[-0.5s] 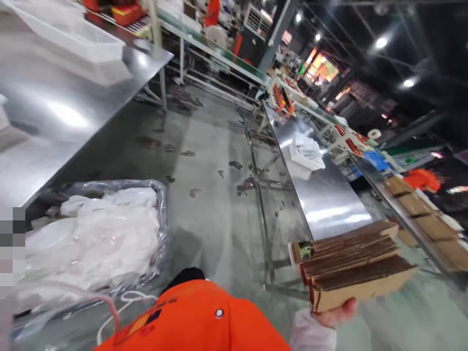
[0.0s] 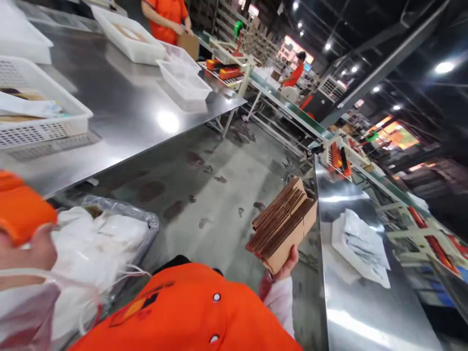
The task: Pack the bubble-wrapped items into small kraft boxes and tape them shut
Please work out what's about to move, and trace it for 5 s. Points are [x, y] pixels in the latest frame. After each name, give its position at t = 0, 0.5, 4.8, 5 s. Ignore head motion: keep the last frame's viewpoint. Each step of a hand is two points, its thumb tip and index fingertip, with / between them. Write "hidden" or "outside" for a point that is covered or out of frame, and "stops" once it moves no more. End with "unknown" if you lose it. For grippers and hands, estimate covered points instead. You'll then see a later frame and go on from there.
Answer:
stack of flat kraft boxes: [284, 224] hidden [168, 109] [167, 110]
orange tape dispenser: hidden [142, 170] [127, 131] [127, 131]

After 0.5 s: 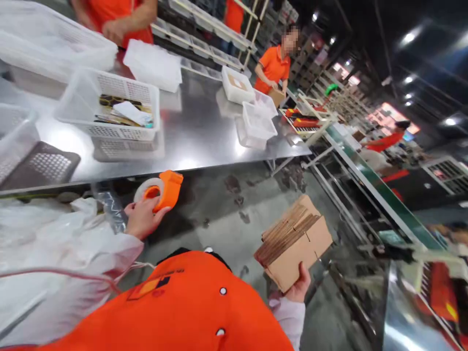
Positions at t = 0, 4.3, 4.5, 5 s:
orange tape dispenser: [159, 192] [182, 149] stops

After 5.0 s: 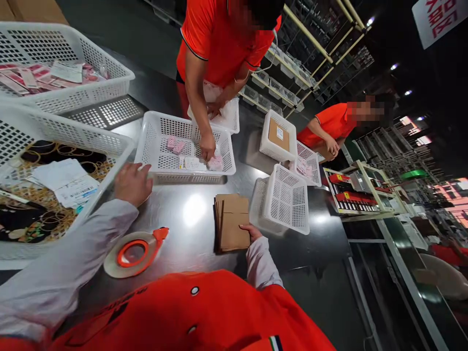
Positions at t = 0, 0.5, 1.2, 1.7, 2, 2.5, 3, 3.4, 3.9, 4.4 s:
stack of flat kraft boxes: [232, 223] [238, 209] [247, 205] stops
orange tape dispenser: [136, 253] [139, 249] [112, 249] stops
white printed label slips: [194, 164] [194, 164] [194, 164] [185, 157] [179, 153] [210, 199] [201, 197] [203, 207] [210, 221] [210, 214]
left hand: [151, 177]/[147, 166] [161, 245]/[140, 237] [171, 195]/[169, 194] unknown
right hand: [237, 226]/[236, 221] [245, 210]/[246, 206] [233, 205]/[234, 196] [201, 216]/[197, 212] [196, 193]/[196, 199] [210, 185]/[200, 185] [217, 192]/[207, 193] [216, 204]/[212, 208] [209, 197]/[195, 209] [220, 196]/[208, 220]

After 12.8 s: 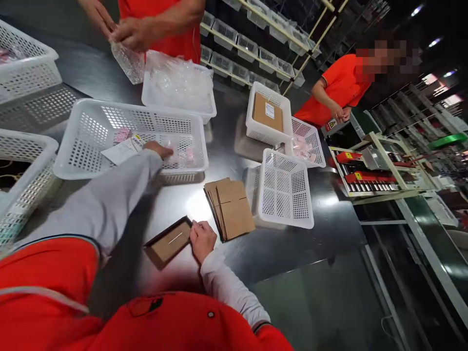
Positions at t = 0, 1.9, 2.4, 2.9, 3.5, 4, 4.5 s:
orange tape dispenser: hidden [48, 350] [48, 350] [48, 350] [48, 350] outside outside
small kraft box: [169, 242] [169, 236] [170, 240] [180, 233] [174, 239] [141, 268] [142, 264]
bubble-wrapped pink item: [168, 151] [169, 236] [170, 234] hidden hidden hidden hidden
left hand: [175, 150]/[167, 154] [168, 249]/[154, 252] [171, 253]/[166, 254] unknown
right hand: [191, 230]/[189, 223] [178, 237]/[178, 240] [183, 249]/[178, 240] [178, 239]/[182, 228] [179, 227]/[179, 226] [152, 241]/[151, 242] [147, 242]/[148, 240]

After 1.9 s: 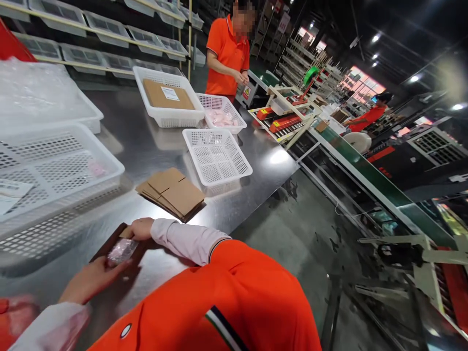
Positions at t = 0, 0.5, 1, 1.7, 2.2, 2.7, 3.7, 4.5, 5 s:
orange tape dispenser: [11, 317] [11, 317] [11, 317] [11, 317] outside outside outside outside outside
small kraft box: [119, 250] [121, 251] [133, 242] [131, 251] [107, 293] [106, 291] [97, 318] [98, 344] [98, 344]
left hand: [126, 260]/[114, 273] [133, 260]/[130, 268] unknown
right hand: [131, 244]/[129, 244] [140, 247]/[128, 243] [134, 248]/[133, 237] [130, 239]/[130, 239] [104, 267]/[103, 268] [98, 271]/[99, 270] [91, 336]/[77, 308] outside/[70, 329] outside/[68, 328]

